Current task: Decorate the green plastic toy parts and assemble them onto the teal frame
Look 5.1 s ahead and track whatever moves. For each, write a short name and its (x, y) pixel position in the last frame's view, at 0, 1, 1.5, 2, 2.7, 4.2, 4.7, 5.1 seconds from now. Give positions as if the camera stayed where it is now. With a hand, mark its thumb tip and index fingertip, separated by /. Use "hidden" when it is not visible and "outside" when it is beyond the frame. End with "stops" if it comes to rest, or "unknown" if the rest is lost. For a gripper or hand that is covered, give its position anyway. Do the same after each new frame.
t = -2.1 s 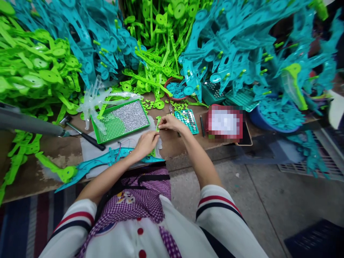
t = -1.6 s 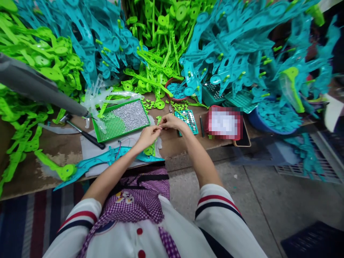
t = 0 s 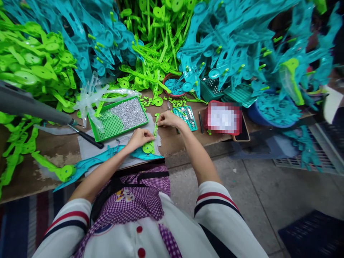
left hand: (154, 138)/(153, 138) (154, 139)/(153, 137) (154, 138)/(153, 134) (152, 137)/(156, 137) (151, 139)/(155, 137) (151, 141)/(154, 140) (149, 143)/(150, 143) (147, 149)/(153, 146)
right hand: (157, 125)/(158, 124) (157, 125)/(158, 125) (155, 130)/(156, 131) (157, 134)/(153, 132) (156, 134)/(154, 133) (157, 130)/(155, 129) (153, 133)/(154, 137) (152, 135)/(154, 136)

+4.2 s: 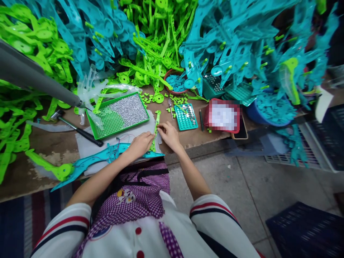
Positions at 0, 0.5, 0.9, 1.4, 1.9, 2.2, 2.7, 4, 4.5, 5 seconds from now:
teal bow-shaped frame: (110, 153) (110, 153) (110, 153) (110, 153) (110, 153) (110, 153) (110, 153) (113, 159) (110, 155) (110, 154)
left hand: (152, 139)/(155, 137) (150, 141)/(150, 141) (148, 147)/(153, 144) (146, 146)/(149, 145) (141, 147)/(147, 145) (138, 149)/(146, 145) (134, 153)/(140, 152) (132, 147)/(133, 150) (128, 147)/(137, 147) (157, 129)/(158, 123)
right hand: (158, 128)/(155, 127) (154, 131)/(155, 134) (153, 132)/(155, 134) (153, 132)/(155, 134) (152, 136)/(151, 133) (151, 140)/(149, 140) (151, 141)/(148, 140) (143, 153)/(139, 149) (156, 145)/(150, 140) (161, 130)/(157, 128)

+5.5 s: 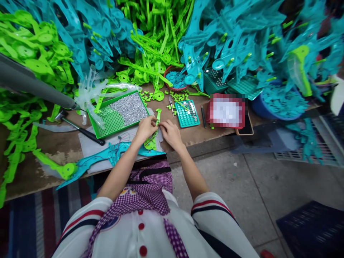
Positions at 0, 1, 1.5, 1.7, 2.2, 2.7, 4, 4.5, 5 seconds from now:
clear plastic blade: (124, 87) (118, 88) (126, 78) (167, 118) (161, 127) (160, 128) (159, 129) (159, 134) (159, 134)
green plastic arm cover half: hidden hidden hidden hidden (157, 95) (157, 95) (157, 95) (158, 94) (166, 100)
right hand: (161, 126)/(157, 125) (135, 88)/(132, 88) (135, 85)/(140, 87) (161, 122)/(163, 122) (155, 137)/(159, 134) (157, 137)/(161, 123) (160, 118)/(156, 112) (155, 99)/(154, 91) (163, 118)/(163, 109)

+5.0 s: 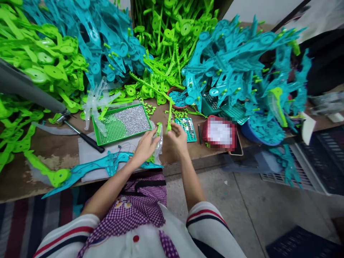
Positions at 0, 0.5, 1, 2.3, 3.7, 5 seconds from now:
green plastic arm base half: (157, 141) (160, 133) hidden hidden hidden hidden
green plastic arm cover half: (170, 115) (168, 130) (161, 131) (156, 143) stops
left hand: (159, 137)/(159, 128) (166, 140)/(165, 134) (161, 144)/(159, 133) (154, 150)/(155, 145) (154, 154)/(153, 146) (149, 160)/(151, 151)
right hand: (165, 132)/(166, 123) (164, 153)/(160, 153) (160, 133)/(160, 123) (158, 131)/(156, 128) (160, 130)/(156, 124) (155, 124)/(162, 124)

